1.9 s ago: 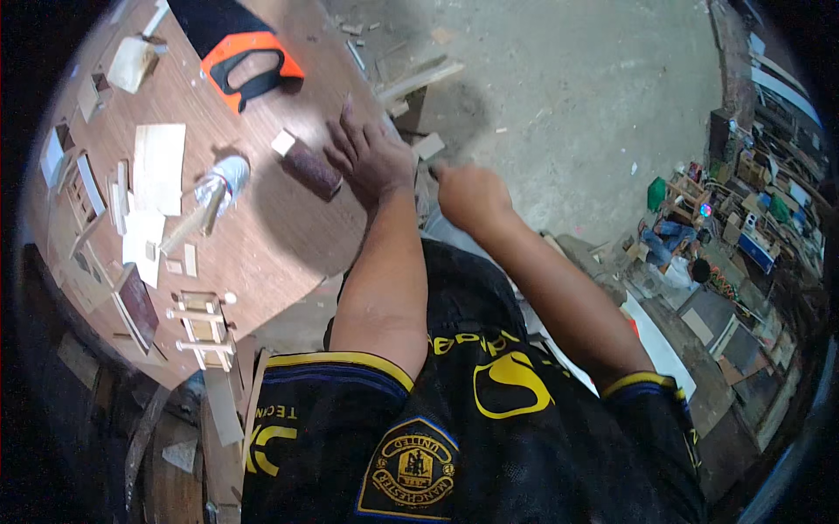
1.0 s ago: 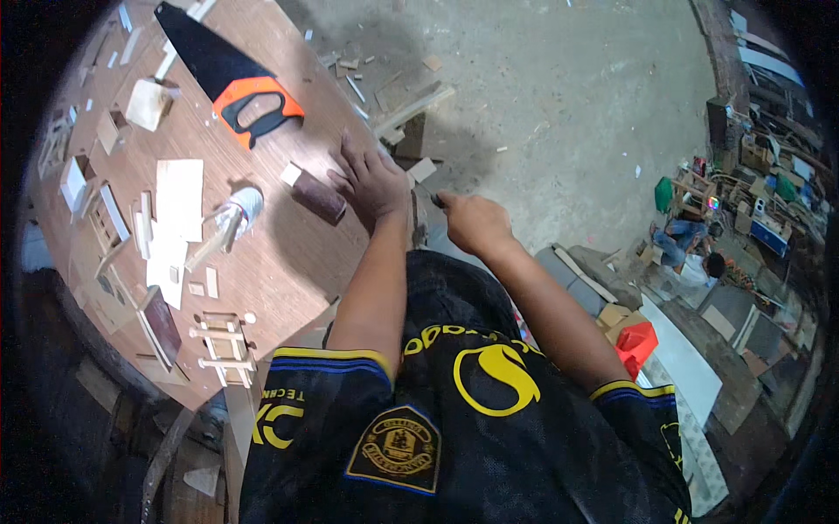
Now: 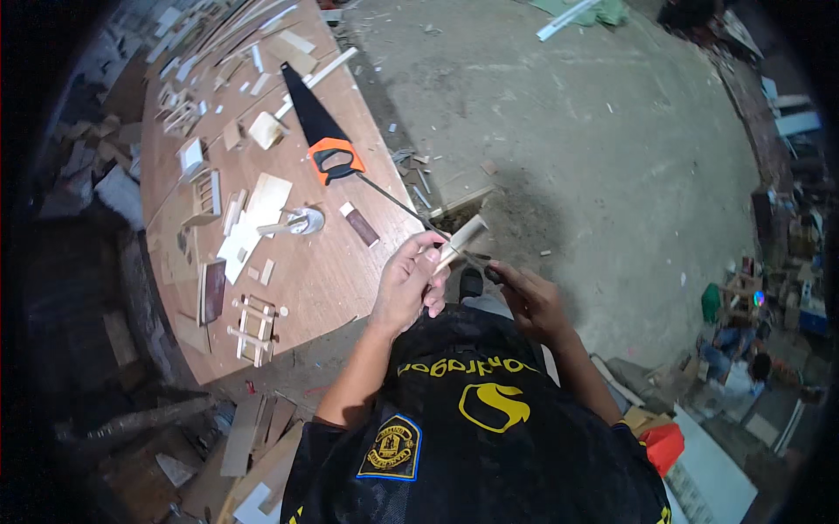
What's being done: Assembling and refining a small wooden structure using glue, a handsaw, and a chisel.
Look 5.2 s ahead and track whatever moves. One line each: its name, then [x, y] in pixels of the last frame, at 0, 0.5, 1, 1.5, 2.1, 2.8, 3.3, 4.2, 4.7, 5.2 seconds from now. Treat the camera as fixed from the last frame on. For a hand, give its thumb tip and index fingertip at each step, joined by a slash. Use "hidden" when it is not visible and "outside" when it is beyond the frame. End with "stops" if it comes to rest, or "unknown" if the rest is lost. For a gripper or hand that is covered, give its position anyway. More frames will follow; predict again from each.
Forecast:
thin saw blade with dark handle: [439, 233] [397, 264] [359, 290] [283, 294] [240, 285] [241, 272] [240, 277] [234, 274] [226, 273] [226, 279]
flat pale wood strip: [458, 244] [421, 285] [358, 285] [288, 286] [245, 277] [237, 269] [240, 275] [243, 271] [226, 282] [223, 290]
left hand: [426, 249]/[443, 244] [427, 304]/[401, 284] [362, 298]/[356, 303] [287, 298]/[289, 301] [246, 287]/[248, 287] [238, 278]/[241, 278] [241, 282]/[242, 275] [239, 280]/[241, 276] [228, 277]/[235, 280] [225, 286]/[232, 282]
right hand: [504, 291]/[491, 260] [481, 292]/[459, 268] [429, 302]/[395, 288] [328, 301]/[297, 289] [271, 292]/[254, 282] [268, 276]/[246, 269] [264, 277]/[248, 272] [259, 274]/[247, 269] [255, 274]/[242, 271] [255, 281]/[241, 276]

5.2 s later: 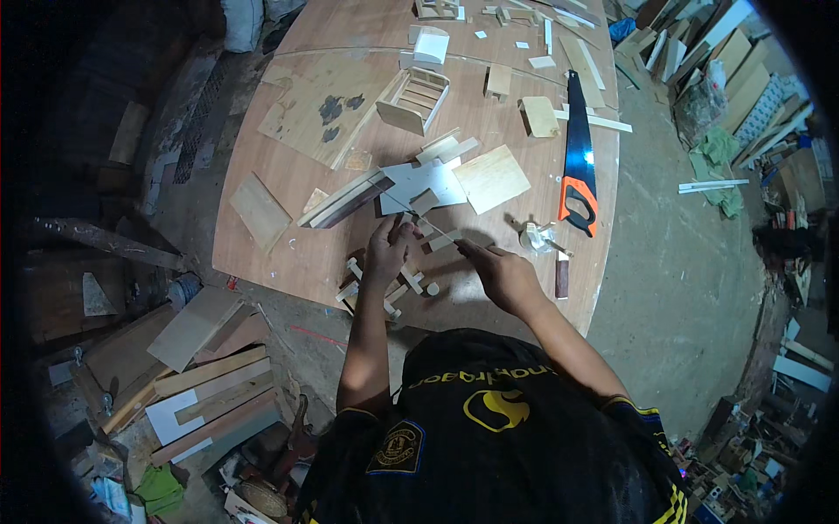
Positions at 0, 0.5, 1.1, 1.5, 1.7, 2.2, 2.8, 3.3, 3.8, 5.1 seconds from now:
thin saw blade with dark handle: [433, 225] [433, 225] [462, 213] [471, 222] [471, 231] [498, 255] [524, 291] [545, 322] [565, 306] [568, 308]
flat pale wood strip: [399, 224] [397, 227] [370, 224] [380, 250] [404, 260] [448, 275] [469, 274] stops
short wood offcut: [423, 202] [422, 203] [421, 246] stops
small rectangular wood block: [422, 199] [422, 199] [422, 199] [422, 199] [422, 199] [422, 199] [422, 199] [425, 195] [448, 237] [459, 266]
left hand: [410, 224]/[414, 224] [408, 221]/[404, 231] [364, 216]/[377, 225] [379, 243]/[386, 243] [403, 253]/[406, 248] [447, 269]/[448, 261] [434, 239]/[434, 233] [414, 197]/[413, 181] [445, 241]/[434, 232] [456, 286]/[446, 276]
right hand: [479, 262]/[461, 241] [479, 264]/[461, 242] [498, 269]/[493, 243] [501, 281]/[496, 256] [500, 292]/[497, 267] [513, 318]/[515, 296] [540, 346]/[543, 327] [561, 376]/[566, 355] [575, 369]/[579, 348] [584, 366]/[585, 346]

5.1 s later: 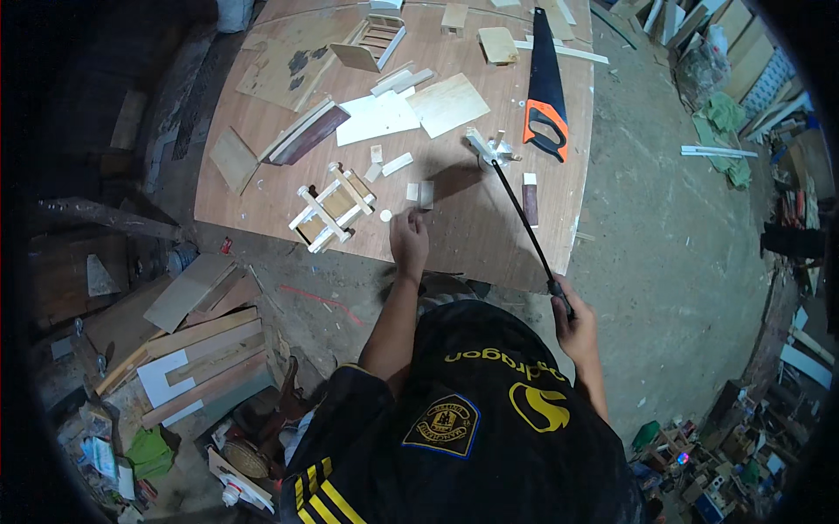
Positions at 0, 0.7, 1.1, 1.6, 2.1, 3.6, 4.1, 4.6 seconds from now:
thin saw blade with dark handle: [531, 232] [445, 203] [444, 176] [450, 180] stops
small round wooden wheel: [385, 215] [385, 215] [388, 215] [403, 229] [375, 223] stops
left hand: [415, 219]/[405, 209] [394, 222]/[382, 218] [404, 223]/[387, 214] [382, 270]/[384, 267] [329, 234]/[334, 231] [368, 210]/[348, 171] [370, 208]/[350, 170] [355, 190]/[334, 160]
right hand: [554, 300]/[552, 274] [473, 237]/[466, 213] [465, 229]/[469, 195] [419, 239]/[413, 224] [400, 236]/[393, 218] [383, 235]/[393, 223] stops

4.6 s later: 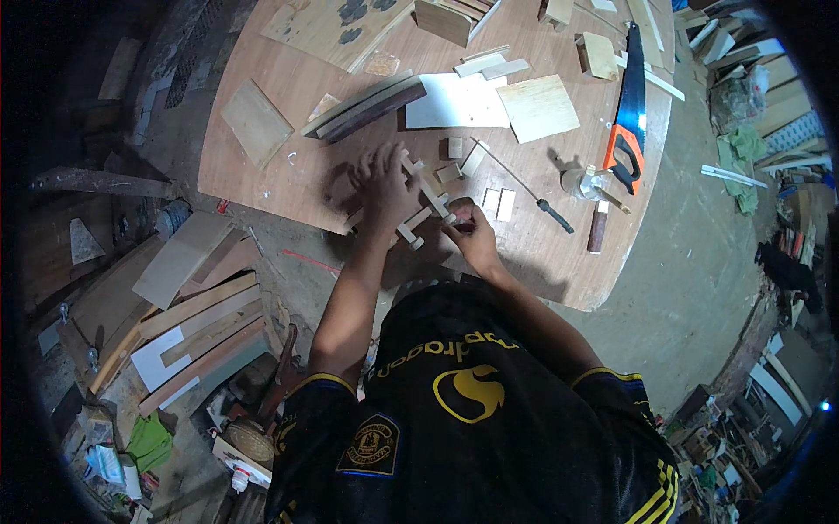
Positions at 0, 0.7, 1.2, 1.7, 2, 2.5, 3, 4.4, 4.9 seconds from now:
left hand: [423, 178]/[404, 140] [408, 155]/[401, 151] [406, 152]/[402, 149] [403, 150]/[398, 154] [403, 150]/[398, 152] [403, 150]/[398, 152] [401, 145]/[395, 151] [341, 250]/[333, 239] [350, 247]/[341, 236]
right hand: [444, 226]/[457, 214] [446, 227]/[459, 214] [445, 227]/[459, 213] [446, 226]/[460, 213] [446, 226]/[459, 213] [446, 227]/[459, 212] [444, 226]/[458, 211] [433, 196]/[443, 165] [434, 197]/[441, 168]

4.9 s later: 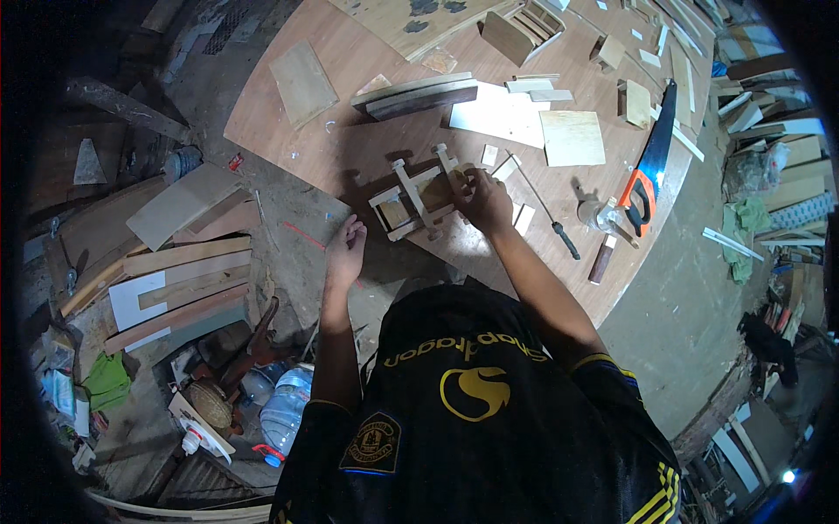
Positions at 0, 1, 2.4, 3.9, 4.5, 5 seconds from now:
left hand: [361, 228]/[354, 216] [382, 221]/[376, 217] [389, 273]/[390, 279] [399, 329]/[397, 317] [418, 290]/[421, 282] [490, 252]/[494, 240]
right hand: [454, 197]/[466, 172] [435, 231]/[436, 224] [518, 233]/[529, 209] [513, 226]/[521, 205] [510, 232]/[523, 204] [510, 233]/[522, 205]

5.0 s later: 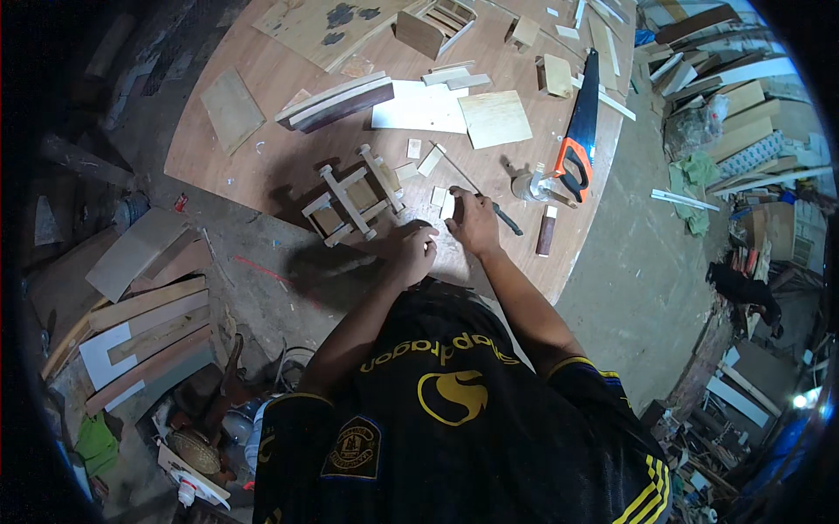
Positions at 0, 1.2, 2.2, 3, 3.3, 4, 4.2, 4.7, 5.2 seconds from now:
thin saw blade with dark handle: [475, 187] [475, 187] [475, 187] [480, 209] [519, 245] [580, 297] [570, 298] stops
flat pale wood strip: [447, 206] [455, 213] [489, 259] [448, 250] [465, 268] [555, 279] stops
left hand: [432, 245]/[435, 232] [447, 228]/[448, 206] [486, 270]/[484, 249] [441, 265]/[439, 246] [455, 278]/[460, 261] [545, 285]/[553, 273] stops
right hand: [451, 223]/[458, 193] [453, 225]/[466, 195] [495, 269]/[497, 247] [492, 225]/[494, 213] [523, 297]/[530, 278] [559, 338]/[574, 316] [557, 335]/[568, 309] [554, 332]/[563, 306] [559, 328]/[566, 303]

